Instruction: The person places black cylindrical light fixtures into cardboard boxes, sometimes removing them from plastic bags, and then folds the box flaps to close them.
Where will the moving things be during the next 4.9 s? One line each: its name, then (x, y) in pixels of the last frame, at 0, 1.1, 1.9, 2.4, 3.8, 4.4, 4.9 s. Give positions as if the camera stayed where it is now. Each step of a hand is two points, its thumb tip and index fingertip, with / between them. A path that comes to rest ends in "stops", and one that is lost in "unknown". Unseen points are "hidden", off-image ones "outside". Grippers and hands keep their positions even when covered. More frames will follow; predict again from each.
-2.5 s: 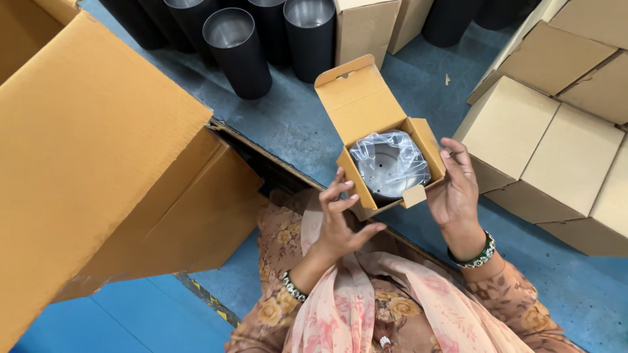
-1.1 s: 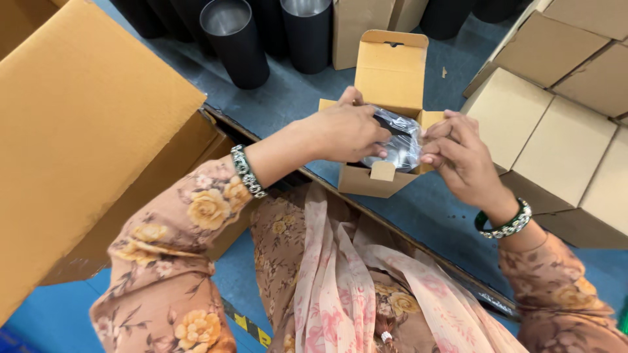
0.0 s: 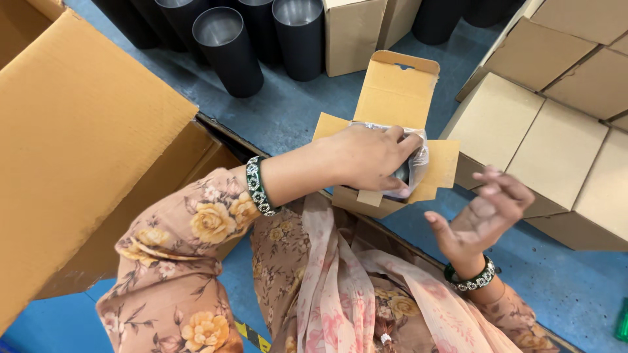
small plain cardboard box: (383, 167) (389, 159) (396, 156) (399, 156) (389, 160) (383, 158) (374, 164)
black cylindrical light fixture: (394, 165) (375, 144) (275, 53) (271, 56) stops
clear plastic bag: (407, 160) (388, 144) (417, 114) (419, 118) (375, 151) (384, 152) hidden
left hand: (400, 192)/(406, 145) (363, 183)/(352, 172) (277, 78)/(278, 58) (274, 68)/(270, 44) (339, 70)/(353, 42) (381, 143)/(371, 92) (372, 141)/(348, 90)
right hand: (426, 213)/(485, 188) (365, 204)/(438, 152) (385, 190)/(463, 144) (388, 191)/(454, 148) (383, 184)/(407, 154) (387, 196)/(402, 152) (380, 202)/(386, 175)

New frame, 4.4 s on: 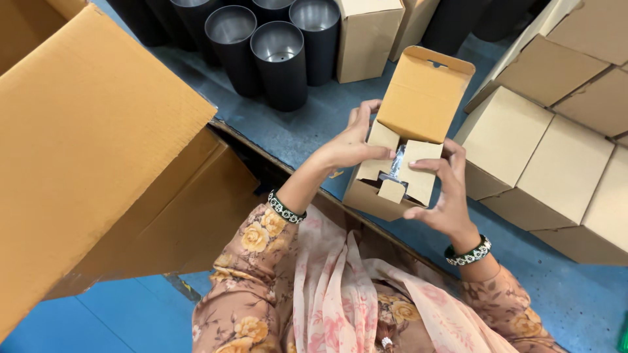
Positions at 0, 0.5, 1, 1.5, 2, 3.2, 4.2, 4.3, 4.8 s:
small plain cardboard box: (394, 172) (390, 177) (389, 170) (377, 177) (378, 179) (379, 170) outside outside outside
small cardboard scrap: (337, 175) hidden hidden hidden hidden hidden (351, 174) (357, 176) (341, 178)
left hand: (392, 156)/(383, 105) (389, 155)/(366, 104) (388, 197)/(388, 184) (387, 217)/(385, 197) (378, 222)/(384, 199) (384, 213)/(383, 194) (341, 181)/(344, 175) (352, 185)/(354, 180) (319, 181)/(322, 178)
right hand: (400, 210)/(415, 166) (393, 216)/(399, 189) (401, 221)/(410, 220) (378, 230)/(401, 222) (385, 226)/(391, 215) (384, 210)/(397, 196) outside outside (619, 219)/outside

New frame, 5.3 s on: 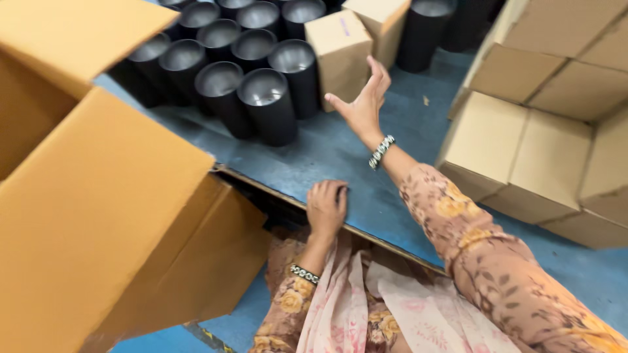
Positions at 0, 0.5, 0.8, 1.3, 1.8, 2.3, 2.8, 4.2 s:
small cardboard box with purple size stamp: (339, 57) (339, 57) (349, 72) (382, 162) (384, 161) (382, 163) (391, 163) (416, 210)
left hand: (344, 188)/(344, 184) (344, 186)/(344, 182) (344, 187)/(344, 182) (337, 186)/(335, 171) (340, 187)/(336, 177) (362, 168)/(344, 134) (393, 175)/(386, 125) (368, 126)/(363, 103)
right hand: (328, 95)/(371, 56) (323, 70)/(352, 34) (333, 86)/(366, 55) (390, 194)/(436, 159) (361, 199)/(404, 168) (361, 195)/(408, 184) (363, 195)/(408, 183) (398, 255)/(456, 235)

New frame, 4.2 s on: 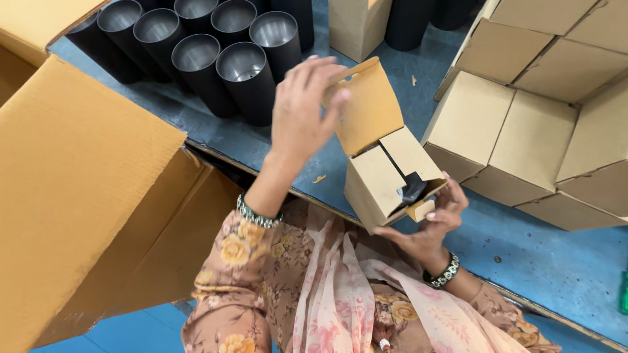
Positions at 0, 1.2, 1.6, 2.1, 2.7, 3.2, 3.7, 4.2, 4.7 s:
small cardboard box with purple size stamp: (392, 181) (380, 171) (365, 166) (358, 172) (357, 176) (354, 177) (357, 176) (364, 180) (362, 181)
black cylindrical light fixture: (413, 187) (378, 162) (364, 158) (359, 173) stops
clear plastic bag: hidden (379, 160) (364, 153) (364, 155) (355, 163) (343, 182) (365, 163) (373, 167) (374, 165)
left hand: (345, 96)/(338, 72) (324, 179)/(325, 184) (305, 152)/(306, 149) (360, 175)/(349, 173) (340, 212)/(341, 215) (355, 175)/(350, 168) (350, 178)/(354, 173) (336, 155)/(346, 146) (341, 152)/(349, 143)
right hand: (379, 228)/(435, 207) (446, 139)/(441, 110) (424, 160)/(429, 131) (366, 188)/(372, 178) (373, 178)/(352, 170) (364, 172)/(364, 175) (395, 155)/(384, 148) (415, 164)/(410, 161) (421, 204)/(453, 135)

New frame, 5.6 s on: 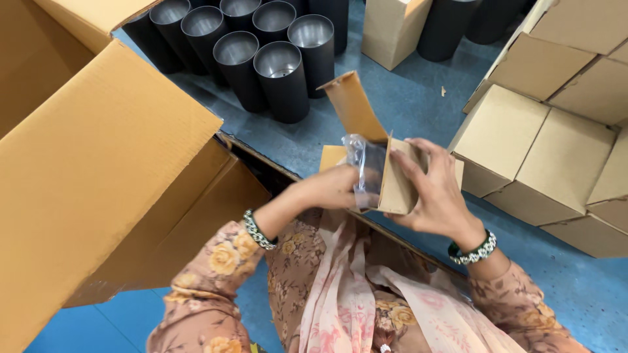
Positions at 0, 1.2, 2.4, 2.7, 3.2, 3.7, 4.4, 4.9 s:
small cardboard box with purple size stamp: (392, 176) (420, 178) (414, 172) (407, 180) (397, 182) (385, 174) (385, 178) (385, 172)
black cylindrical light fixture: (369, 174) (291, 90) (325, 84) stops
clear plastic bag: (361, 171) (429, 140) (433, 166) (424, 168) (400, 176) (390, 167) hidden hidden
left hand: (375, 203)/(378, 190) (280, 94)/(277, 82) (422, 194)/(440, 153) (410, 181)/(413, 169) (399, 179)/(401, 177) (310, 127)/(330, 126) (380, 158)/(375, 131) (371, 169)/(373, 143)
right hand: (388, 214)/(395, 150) (404, 218)/(420, 192) (397, 213)/(410, 189) (392, 219)/(411, 187) (386, 223)/(402, 190) (391, 208)/(443, 157) (397, 213)/(399, 162) (392, 207)/(397, 147)

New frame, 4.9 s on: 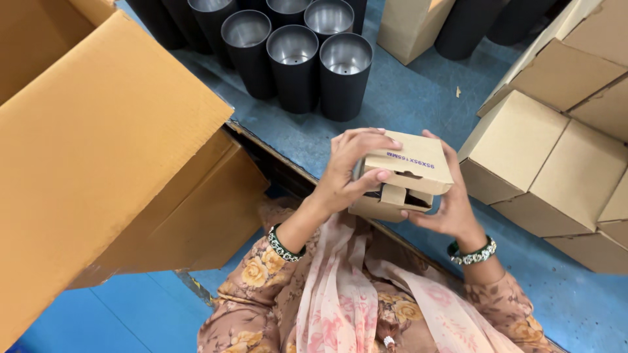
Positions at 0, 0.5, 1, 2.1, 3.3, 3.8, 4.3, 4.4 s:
left hand: (388, 173)/(393, 145) (398, 177)/(397, 148) (387, 202)/(396, 181) (386, 203)/(393, 184) (390, 206)/(394, 185) (388, 205)/(393, 185) (396, 213)/(396, 186) (396, 212)/(396, 185)
right hand: (403, 212)/(415, 150) (388, 208)/(406, 182) (396, 219)/(404, 220) (395, 219)/(398, 217) (395, 219)/(396, 218) (397, 219)/(397, 219) (404, 202)/(409, 201) (403, 202)/(408, 201)

